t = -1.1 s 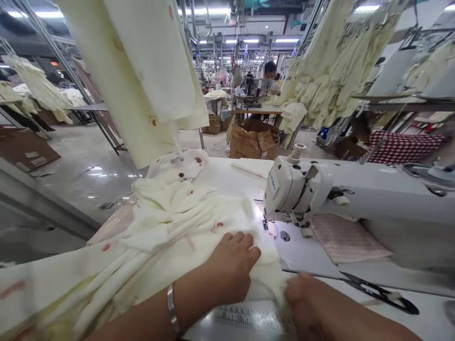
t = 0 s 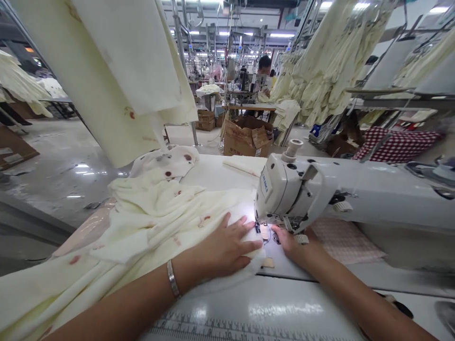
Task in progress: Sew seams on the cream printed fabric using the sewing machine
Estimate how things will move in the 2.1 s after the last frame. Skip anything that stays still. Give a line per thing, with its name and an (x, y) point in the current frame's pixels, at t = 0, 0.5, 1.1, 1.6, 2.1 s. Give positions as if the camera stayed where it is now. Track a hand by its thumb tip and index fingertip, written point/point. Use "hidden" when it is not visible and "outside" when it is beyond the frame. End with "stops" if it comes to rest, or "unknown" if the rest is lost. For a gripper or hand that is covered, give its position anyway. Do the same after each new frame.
cream printed fabric garment: (160, 239) (161, 230) (167, 271) (170, 267) (172, 261)
left hand: (250, 258)/(263, 246) (252, 242)/(248, 242) (260, 283)/(266, 274) (265, 273)/(262, 247) (269, 263)/(259, 233)
right hand: (271, 231)/(275, 231) (281, 227)/(279, 229) (273, 271)/(259, 248) (278, 275)/(266, 250) (276, 256)/(268, 234)

